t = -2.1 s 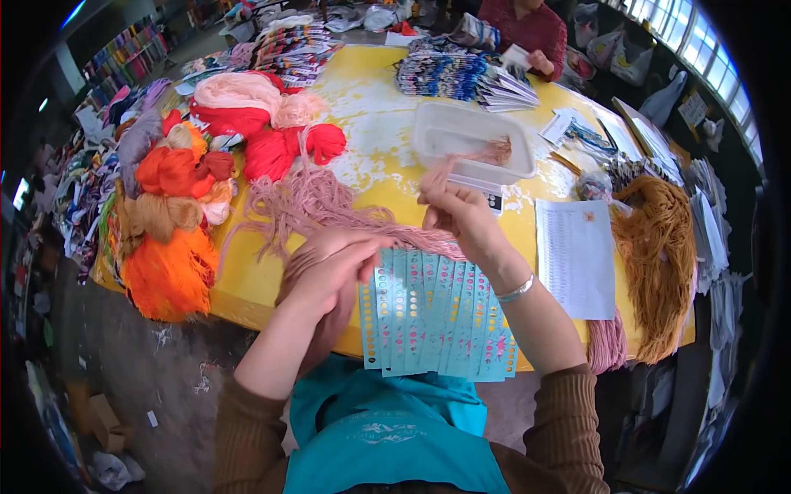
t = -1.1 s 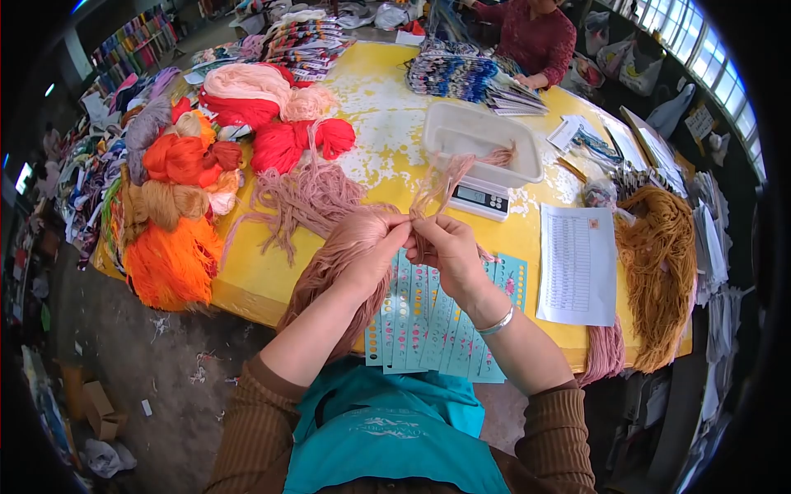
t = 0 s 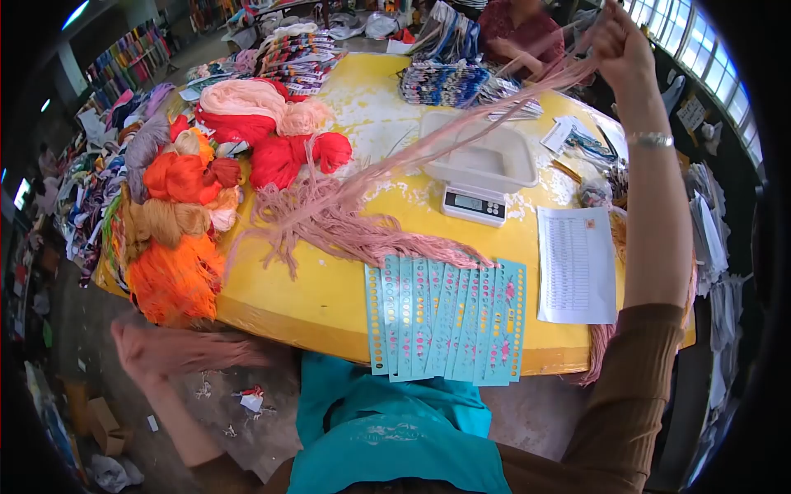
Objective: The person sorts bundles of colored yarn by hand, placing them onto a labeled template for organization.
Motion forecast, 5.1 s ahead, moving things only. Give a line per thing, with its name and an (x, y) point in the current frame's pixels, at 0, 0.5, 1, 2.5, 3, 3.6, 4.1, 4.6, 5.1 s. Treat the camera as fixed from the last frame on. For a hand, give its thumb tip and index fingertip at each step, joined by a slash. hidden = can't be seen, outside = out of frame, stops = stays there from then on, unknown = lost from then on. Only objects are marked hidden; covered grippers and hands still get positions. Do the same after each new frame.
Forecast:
large dusty-pink yarn hank: (192, 350) (212, 396) (228, 425) (292, 355) (318, 303) (330, 312) stops
thin bunch of pink yarn strands: (488, 114) (487, 129) (487, 141) (485, 161) (446, 183) (432, 230) stops

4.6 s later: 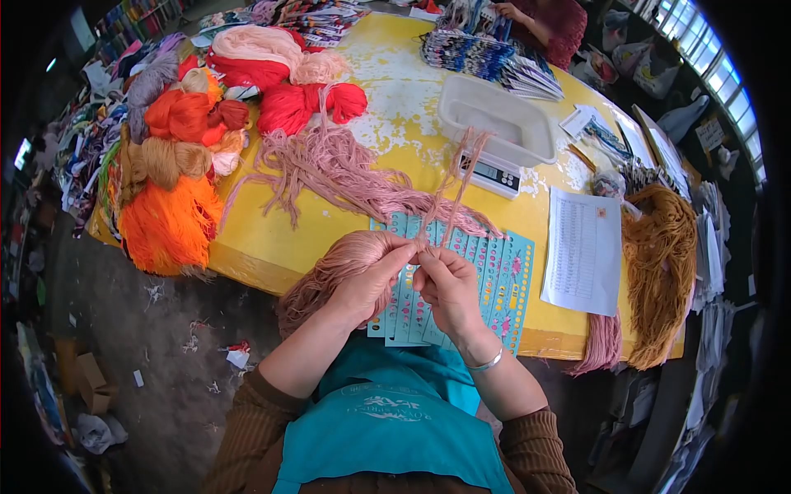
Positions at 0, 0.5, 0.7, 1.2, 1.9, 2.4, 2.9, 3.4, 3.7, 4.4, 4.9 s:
large dusty-pink yarn hank: (334, 264) (335, 264) (335, 264) (337, 263) (344, 257) (178, 294) (223, 265) (341, 242) (346, 230) (346, 238) (344, 241)
thin bunch of pink yarn strands: (454, 186) (454, 187) (455, 187) (455, 187) (457, 187) (635, 232) (546, 257) (527, 254) (528, 256) (524, 258) (519, 259)
left hand: (409, 247)/(418, 250) (408, 249)/(416, 248) (409, 246)/(417, 247) (408, 246)/(414, 245) (379, 233)/(381, 236) (83, 264)/(79, 242) (288, 204)/(304, 175) (409, 232)/(408, 237) (402, 224)/(403, 232) (411, 229)/(414, 226) (412, 234)/(418, 223)
right hand: (427, 254)/(415, 262) (432, 249)/(417, 252) (426, 254)/(414, 259) (426, 252)/(417, 257) (488, 231)/(486, 241) (715, 247)/(715, 241) (453, 223)/(450, 225) (411, 246)/(412, 241) (413, 233)/(413, 225) (424, 224)/(422, 223) (425, 223)/(422, 221)

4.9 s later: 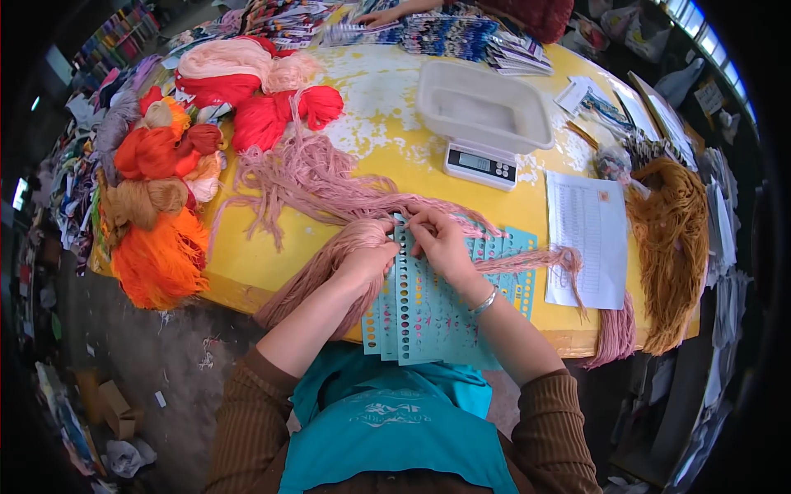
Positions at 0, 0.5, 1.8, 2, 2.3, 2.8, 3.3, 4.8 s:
large dusty-pink yarn hank: (329, 259) (328, 258) (292, 258) (308, 260) (317, 261) (325, 254) (317, 246) (263, 264)
thin bunch of pink yarn strands: (519, 261) (518, 260) (518, 262) (519, 261) (520, 261) (518, 259) (509, 260) (315, 215)
left hand: (400, 245)/(407, 231) (396, 237)/(406, 231) (368, 222)/(373, 227) (383, 232)/(388, 235) (393, 239)/(397, 234) (400, 229)/(406, 232) (371, 226)/(372, 233) (230, 205)/(228, 225)
right hand: (413, 232)/(409, 230) (411, 232)/(410, 227) (411, 231)/(411, 228) (410, 232)/(410, 227) (409, 231)/(408, 226) (410, 231)/(410, 225) (404, 235)/(409, 229) (396, 225)/(404, 226)

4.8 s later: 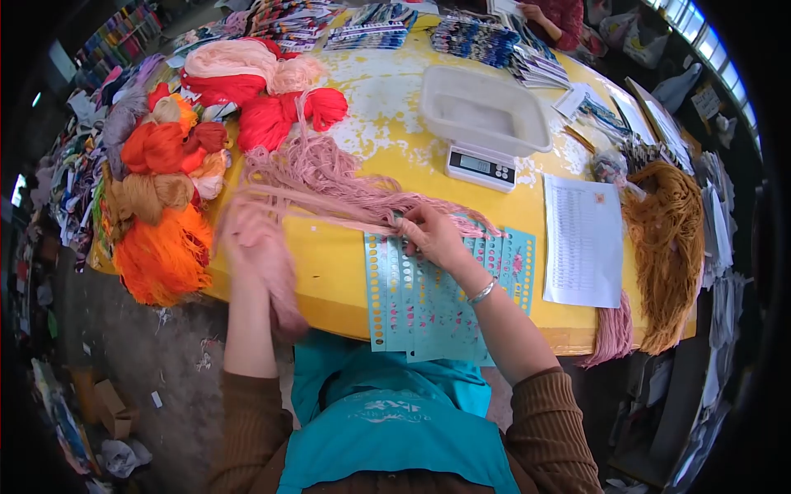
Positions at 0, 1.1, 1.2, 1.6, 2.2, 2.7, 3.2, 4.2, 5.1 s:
large dusty-pink yarn hank: (269, 259) (289, 258) (286, 254) (238, 227) (238, 284) (219, 341) (233, 333) (235, 314) (233, 309)
thin bunch of pink yarn strands: (321, 212) (354, 225) (336, 215) (322, 208) hidden hidden hidden hidden hidden
teal perforated yarn card: (430, 296) (423, 295) (422, 295) (418, 294) (412, 293) hidden hidden hidden hidden
left hand: (237, 201)/(236, 220) (348, 221)/(343, 219) (321, 202)/(321, 205) (249, 145)/(251, 150) (229, 231)/(265, 219) (215, 306)/(238, 299) (221, 306)/(261, 267) (260, 312)/(270, 271) (260, 303)/(261, 268)
right hand: (400, 223)/(407, 225) (408, 235)/(411, 228) (401, 238)/(406, 227) (390, 242)/(398, 226) (297, 283)/(293, 261) (242, 280)/(239, 273) (256, 315)/(254, 307) (281, 304)/(281, 301) (272, 302)/(276, 300)

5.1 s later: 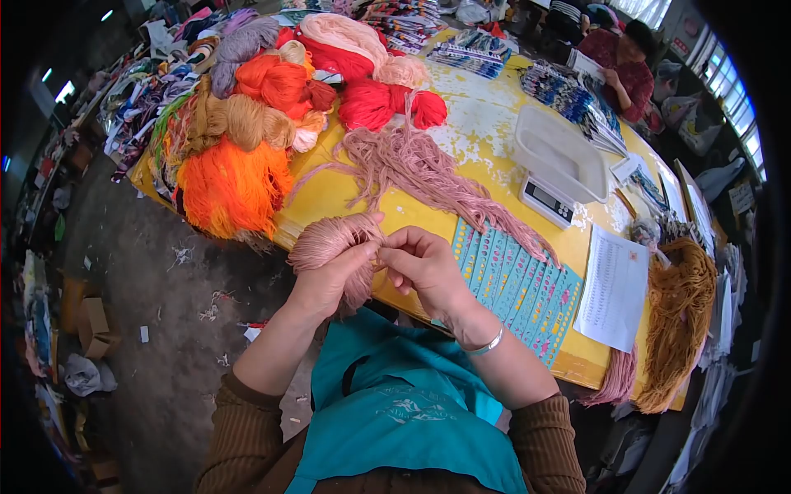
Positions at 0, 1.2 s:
left hand: (372, 247)/(377, 218) (357, 262)/(380, 228)

